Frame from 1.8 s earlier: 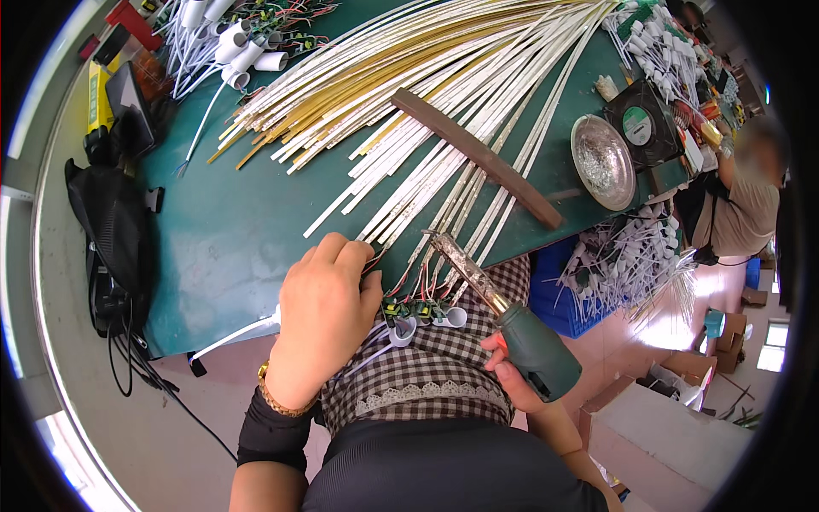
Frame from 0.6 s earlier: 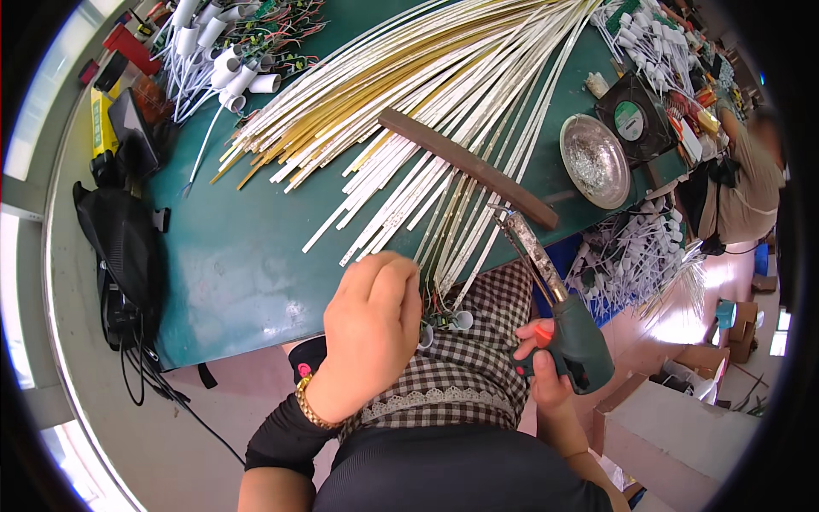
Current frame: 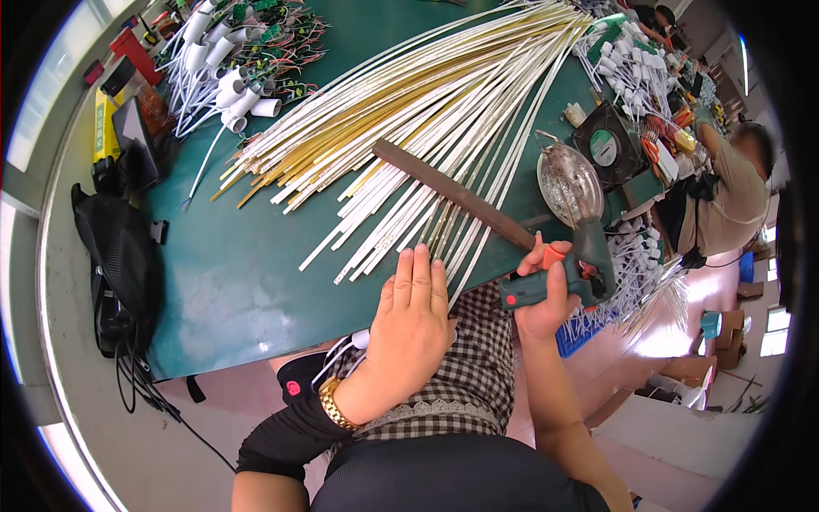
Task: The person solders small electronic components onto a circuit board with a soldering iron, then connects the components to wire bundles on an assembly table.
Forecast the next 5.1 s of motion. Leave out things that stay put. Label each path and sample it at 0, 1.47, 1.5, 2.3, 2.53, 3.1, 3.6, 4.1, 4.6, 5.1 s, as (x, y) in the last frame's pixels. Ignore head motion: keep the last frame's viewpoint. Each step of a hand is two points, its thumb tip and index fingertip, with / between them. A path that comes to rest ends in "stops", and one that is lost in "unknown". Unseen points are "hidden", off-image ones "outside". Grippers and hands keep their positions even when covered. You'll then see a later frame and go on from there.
green soldering gun: (587, 246) (508, 236) (503, 234) (541, 214) (533, 225) (550, 211) (542, 230) (541, 243) (575, 276) (584, 290)
small circuit board with white cap and cable: (266, 108) (266, 108) (266, 108) (266, 108) (266, 108) (266, 108) (266, 108) (266, 108) (266, 108) (237, 72)
bunch of wired LED strips: (490, 177) (490, 177) (490, 177) (490, 177) (490, 177) (490, 177) (513, 169) (496, 184) stops
left hand: (446, 317)/(433, 263) (453, 323)/(437, 248) (452, 323)/(437, 249) (450, 313)/(433, 243) (453, 269)/(443, 230) (436, 213)/(425, 212) (464, 267)/(458, 263) (356, 244)/(352, 210) (266, 77)/(261, 59) (270, 98)/(265, 99)
right hand: (559, 265)/(557, 241) (505, 262)/(534, 225) (500, 262)/(527, 223) (522, 241)/(575, 187) (519, 248)/(570, 196) (519, 236)/(589, 174) (508, 250)/(579, 201) (516, 256)/(583, 220) (533, 292)/(552, 270) (543, 303)/(556, 281)

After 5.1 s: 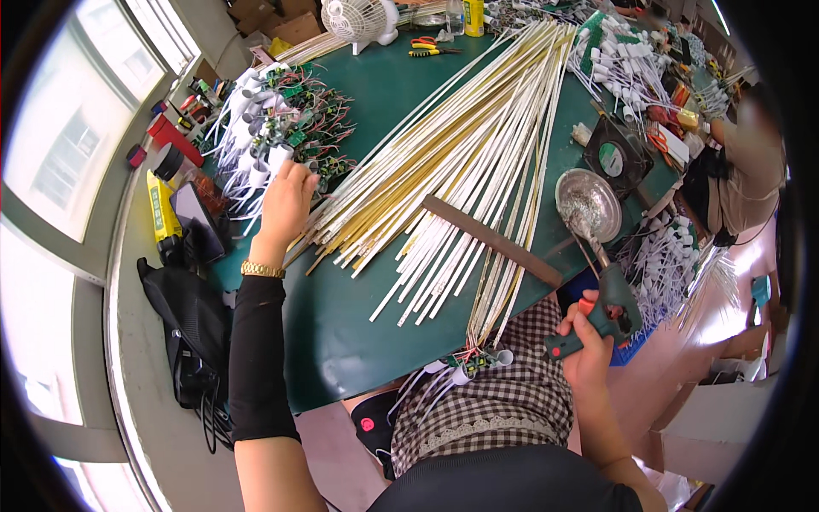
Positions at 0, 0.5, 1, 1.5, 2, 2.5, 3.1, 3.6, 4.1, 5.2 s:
green soldering gun: (614, 294) (602, 302) (563, 299) (539, 330) (549, 333) (525, 343) (542, 337) (559, 326) (562, 332) (535, 352)
small circuit board with white cap and cable: (282, 159) (244, 216) (415, 365) (471, 408) (479, 386) (481, 422) (468, 383) (472, 372) (453, 363) (453, 362)
left hand: (314, 176)/(309, 178) (199, 185)/(214, 181) (409, 364)/(416, 357) (477, 373)/(476, 383) (474, 369)/(475, 374) (478, 369)/(482, 388) (487, 373)/(484, 369) (451, 336)/(451, 344) (440, 302)/(432, 307) (438, 307)/(436, 312)
right hand: (580, 315)/(588, 292) (564, 329)/(572, 304) (527, 344)/(530, 311) (501, 377)/(501, 333) (501, 384)/(513, 337) (495, 380)/(495, 331) (494, 372)/(505, 334) (499, 361)/(516, 318) (532, 367)/(533, 339) (520, 380)/(524, 363)

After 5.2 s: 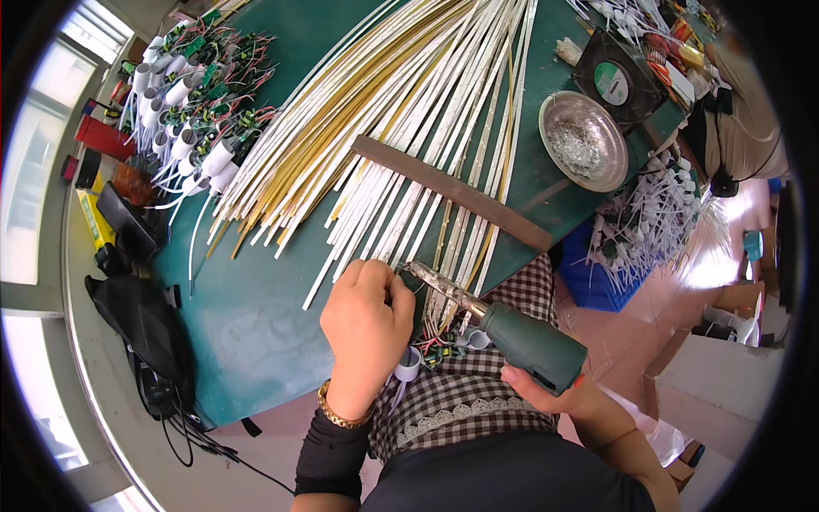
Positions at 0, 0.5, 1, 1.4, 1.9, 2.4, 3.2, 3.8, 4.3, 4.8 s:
green soldering gun: (518, 337) (544, 335) (546, 337) (545, 339) (545, 338) (545, 341) (529, 339) (526, 348) (554, 343) (564, 334)
right hand: (499, 372)/(504, 351) (516, 369)/(516, 342) (514, 372)/(517, 344) (515, 374)/(516, 345) (518, 364)/(523, 351) (513, 369)/(518, 355) (505, 376)/(506, 355) (507, 379)/(510, 362) (520, 369)/(522, 351) (528, 361)/(528, 333)

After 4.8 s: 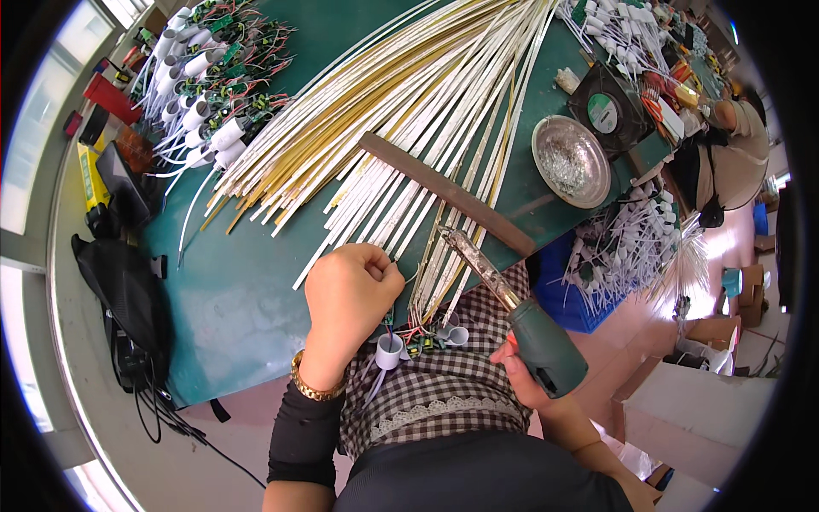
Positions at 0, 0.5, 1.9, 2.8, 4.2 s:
green soldering gun: (540, 338) (534, 341) (533, 343) (515, 344) (508, 330)
left hand: (386, 271)/(380, 271) (387, 271)/(381, 273) (403, 279)/(392, 277) (382, 257)/(379, 262) (384, 265)/(380, 264)
right hand: (504, 361)/(506, 335) (499, 364)/(503, 350) (503, 357)/(502, 346) (494, 362)/(489, 334) (485, 359)/(485, 338)

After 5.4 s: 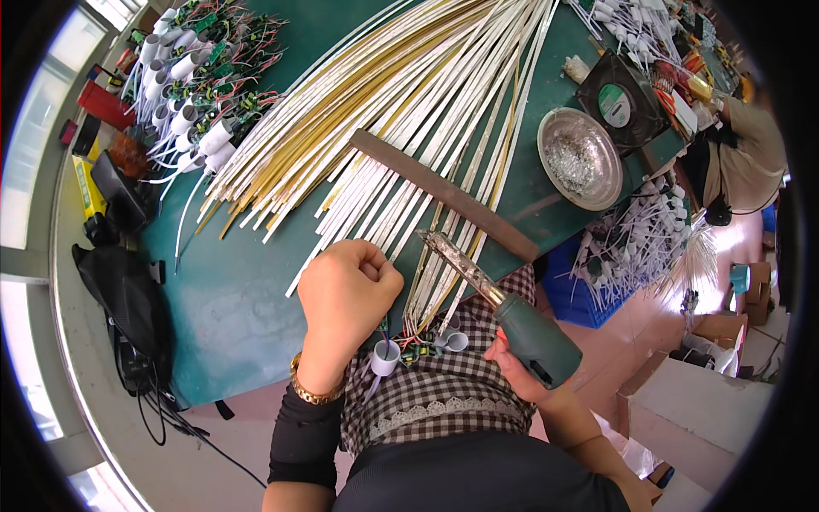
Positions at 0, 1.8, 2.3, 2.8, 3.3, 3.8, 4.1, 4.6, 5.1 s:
green soldering gun: (529, 332) (556, 348) (549, 349) (546, 360) (543, 372) (541, 376) (547, 377) (536, 380) (540, 366)
left hand: (380, 273)/(376, 272) (394, 314)/(389, 278) (387, 317)/(383, 272) (379, 323)/(383, 277) (378, 328)/(383, 277) (382, 325)/(383, 275) (380, 328)/(382, 277) (377, 329)/(383, 277) (379, 320)/(385, 277)
right hand: (495, 357)/(495, 333) (511, 379)/(507, 349) (505, 371)/(505, 355) (498, 388)/(500, 365) (498, 403)/(494, 378) (494, 408)/(497, 373) (495, 409)/(501, 374) (491, 402)/(501, 379) (489, 387)/(491, 368)

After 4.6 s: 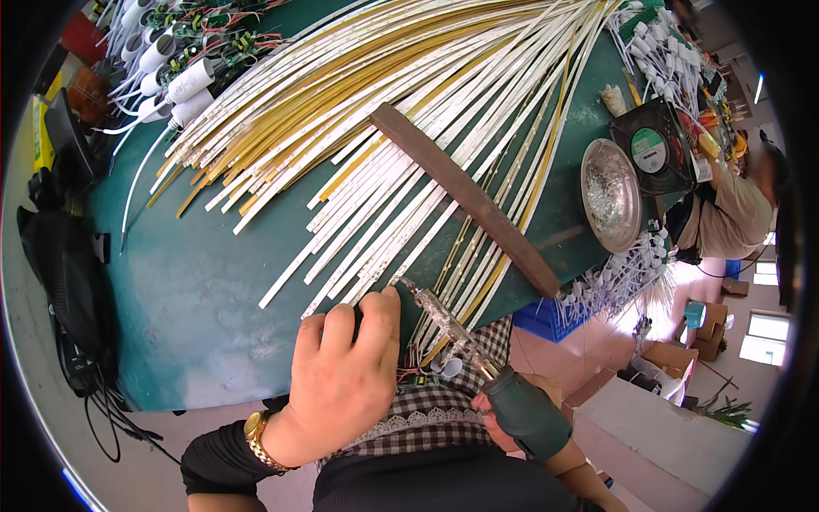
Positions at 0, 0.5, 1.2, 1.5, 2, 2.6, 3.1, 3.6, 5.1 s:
green soldering gun: (518, 403) (524, 390) (526, 384) (534, 373) (540, 364) (535, 357) (529, 361) (526, 375) (495, 382)
small circuit board with white cap and cable: (192, 79) (192, 79) (192, 79) (192, 79) (192, 79) (170, 74) (214, 258) (190, 308) (241, 364)
left hand: (367, 348)/(384, 290) (370, 338)/(387, 291) (375, 321)/(373, 299) (393, 326)/(391, 283) (180, 108)/(187, 78) (137, 170)/(153, 80) (237, 248)/(222, 223) (256, 238)/(248, 235) (331, 326)/(329, 325)
right hand: (471, 421)/(483, 399) (470, 406)/(475, 388) (490, 394)/(491, 380) (492, 388)/(498, 362) (509, 380)/(516, 356) (504, 375)/(511, 351) (482, 380)/(487, 362) (483, 390)/(489, 372) (466, 388)/(468, 379)

